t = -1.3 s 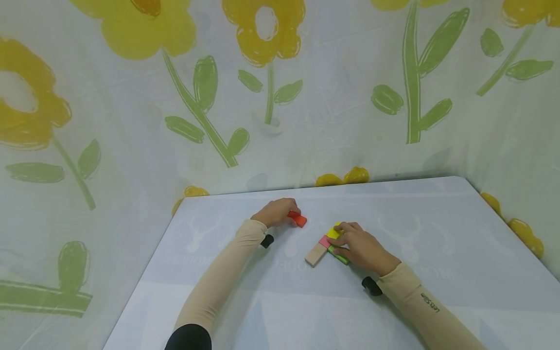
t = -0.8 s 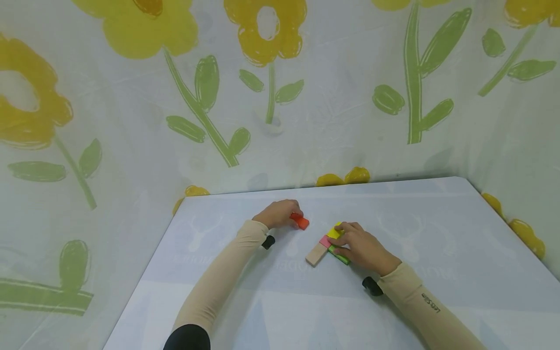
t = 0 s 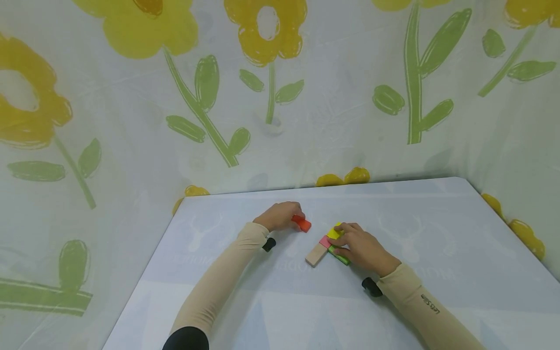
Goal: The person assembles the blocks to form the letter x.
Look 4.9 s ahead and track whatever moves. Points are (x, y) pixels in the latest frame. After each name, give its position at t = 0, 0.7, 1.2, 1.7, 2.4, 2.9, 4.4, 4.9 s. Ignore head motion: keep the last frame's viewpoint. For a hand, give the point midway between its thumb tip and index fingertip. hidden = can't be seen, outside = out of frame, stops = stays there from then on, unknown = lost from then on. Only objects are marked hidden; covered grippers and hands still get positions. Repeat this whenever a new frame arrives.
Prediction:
red wooden block: (302, 223) (303, 225) (307, 228) (308, 229) (310, 230) (312, 231) hidden (314, 233)
left hand: (301, 226) (303, 229) (306, 231) (307, 233) (309, 234) (311, 235) unknown

